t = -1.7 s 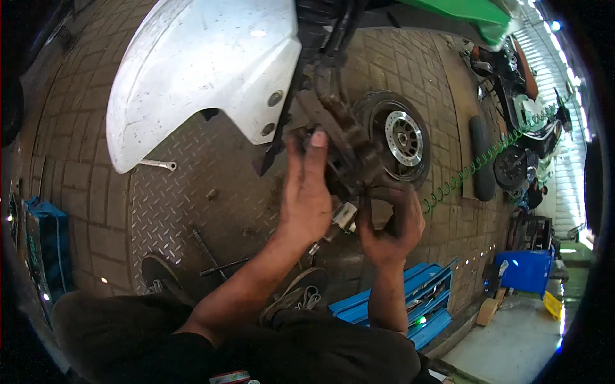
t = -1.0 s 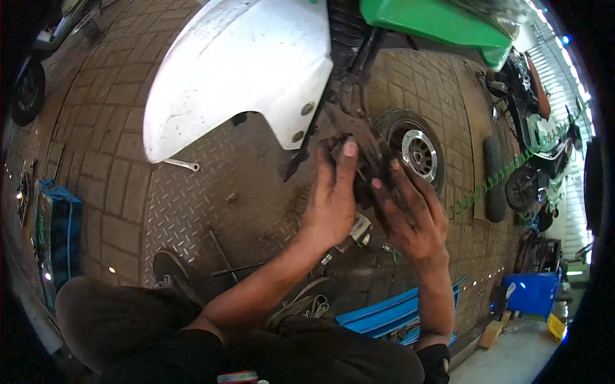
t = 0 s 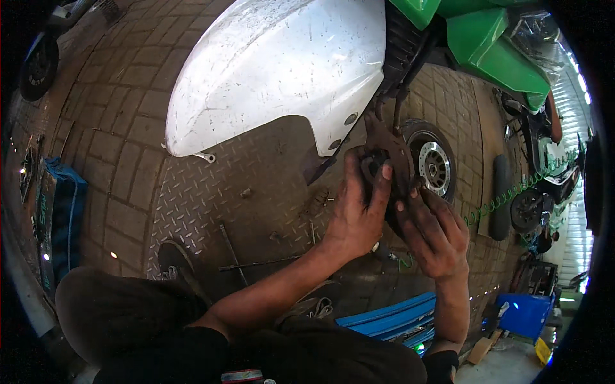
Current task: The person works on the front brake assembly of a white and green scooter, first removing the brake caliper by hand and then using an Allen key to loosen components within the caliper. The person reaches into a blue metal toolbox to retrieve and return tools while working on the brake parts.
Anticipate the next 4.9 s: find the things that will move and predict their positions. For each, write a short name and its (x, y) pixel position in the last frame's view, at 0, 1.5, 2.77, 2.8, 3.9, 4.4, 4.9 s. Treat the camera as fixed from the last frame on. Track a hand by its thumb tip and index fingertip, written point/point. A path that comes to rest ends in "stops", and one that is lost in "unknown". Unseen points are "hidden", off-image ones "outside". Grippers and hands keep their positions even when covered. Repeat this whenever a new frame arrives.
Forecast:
brake caliper: (389, 161) (365, 166) (361, 161) (362, 161) (357, 161) (361, 159) (362, 164)
left hand: (378, 190)/(384, 152) (368, 195)/(349, 143) (370, 209)/(346, 144) (370, 209)/(347, 145) (368, 208)/(342, 144) (369, 206)/(346, 144) (369, 204)/(349, 149)
right hand: (407, 227)/(402, 210) (317, 213)/(319, 206) (412, 196)/(412, 199) (411, 196)/(412, 199) (397, 208)/(395, 193) (401, 207)/(400, 192) (373, 194)/(367, 183)

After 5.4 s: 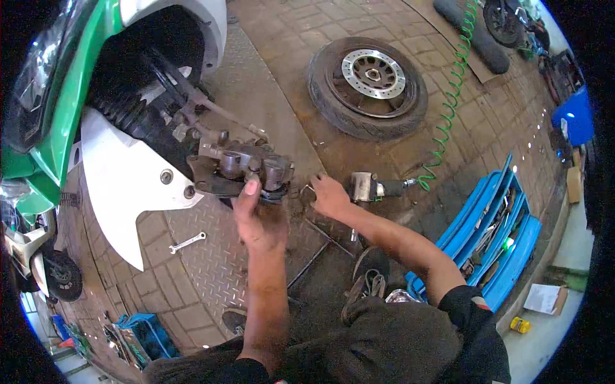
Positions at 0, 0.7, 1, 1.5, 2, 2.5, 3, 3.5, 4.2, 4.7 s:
silver Allen key: (311, 189) (335, 107) (328, 105) (316, 100) (322, 112) (302, 147) (294, 146) (311, 114) (314, 130) (316, 114)
left hand: (251, 185)/(239, 155) (248, 193)/(238, 153) (248, 193)/(237, 152) (244, 191)/(236, 150) (247, 186)/(253, 156) (231, 187)/(243, 154) (242, 182)/(251, 156) stops
right hand: (314, 197)/(313, 182) (361, 80)/(354, 71) (344, 77)/(339, 85) (316, 87)/(328, 72) (317, 119)/(347, 68) (387, 67)/(331, 53) (344, 53)/(321, 75) (347, 62)/(343, 57) (335, 46)/(316, 59) (348, 44)/(332, 62)

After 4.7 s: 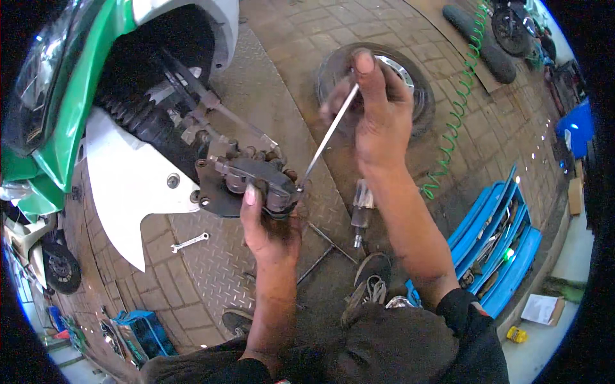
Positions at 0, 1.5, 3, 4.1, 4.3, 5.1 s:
silver Allen key: (332, 130) (329, 135) (336, 132) (319, 123) (314, 147) (292, 114)
left hand: (246, 190)/(257, 162) (261, 189)/(262, 162) (257, 188)/(269, 164) (243, 193)/(256, 163) (247, 191)/(257, 166) (225, 190)/(244, 158)
right hand: (363, 55)/(344, 72) (351, 72)/(332, 70) (361, 59)/(326, 70) (353, 62)/(336, 65) (310, 53)/(308, 53) (286, 68)/(300, 63)

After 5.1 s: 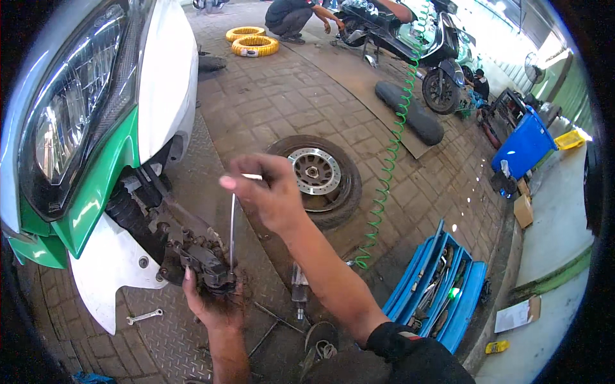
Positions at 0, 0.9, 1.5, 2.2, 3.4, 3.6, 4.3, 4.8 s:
silver Allen key: (233, 219) (245, 232) (236, 221) (241, 234) (227, 234) (229, 232) (241, 234) (242, 230)
right hand: (228, 184)/(239, 180) (233, 188)/(230, 179) (227, 197)/(252, 192) (250, 203)/(233, 204) (226, 208)/(245, 198) (237, 204)/(242, 192) (238, 184)/(227, 175) (243, 177)/(263, 186)

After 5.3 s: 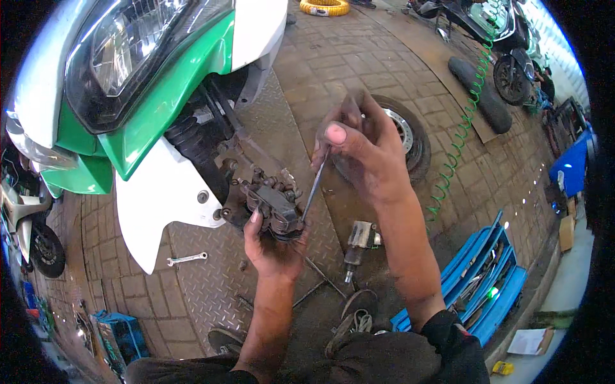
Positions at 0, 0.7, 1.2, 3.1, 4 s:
silver Allen key: (317, 179) (321, 165) (318, 167) hidden hidden
right hand: (332, 125)/(333, 124) (344, 124)/(298, 109) (342, 137)/(326, 129) (319, 214)/(310, 205) (329, 214)/(330, 199)

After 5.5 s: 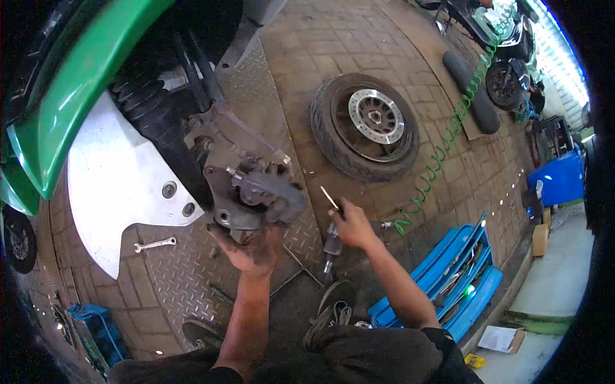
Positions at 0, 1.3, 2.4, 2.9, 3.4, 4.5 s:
brake caliper: (258, 197) (246, 194) (206, 177) (216, 187) (218, 188) (234, 206)
silver Allen key: (331, 200) (305, 222) stops
left hand: (217, 223)/(245, 191) (207, 191)/(242, 163) (187, 153)/(203, 136) (184, 158)/(239, 162) (179, 187)/(230, 166) (187, 195)/(237, 164)
right hand: (332, 211)/(341, 200) (287, 287)/(280, 279) (461, 302)/(465, 303) (425, 328)/(435, 323) (444, 312)/(455, 307) (463, 267)/(465, 267)

